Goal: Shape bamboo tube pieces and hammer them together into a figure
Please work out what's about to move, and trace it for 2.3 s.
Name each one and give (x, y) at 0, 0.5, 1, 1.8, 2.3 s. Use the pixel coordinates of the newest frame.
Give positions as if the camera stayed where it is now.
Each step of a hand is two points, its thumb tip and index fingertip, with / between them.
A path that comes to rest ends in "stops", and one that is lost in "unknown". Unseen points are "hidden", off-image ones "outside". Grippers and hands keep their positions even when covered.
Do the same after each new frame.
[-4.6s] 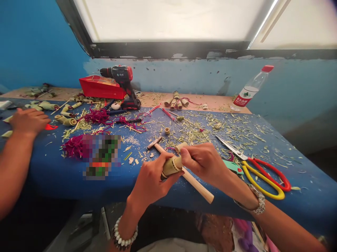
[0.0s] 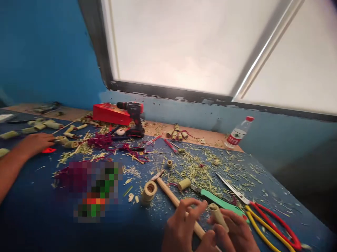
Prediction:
slim bamboo tube: hidden (206, 210) (206, 204) (215, 222) (215, 229)
left hand: (224, 245)/(221, 220) (204, 199)/(204, 196) (202, 203)/(199, 192) (224, 229)/(220, 216) (212, 234)/(216, 217)

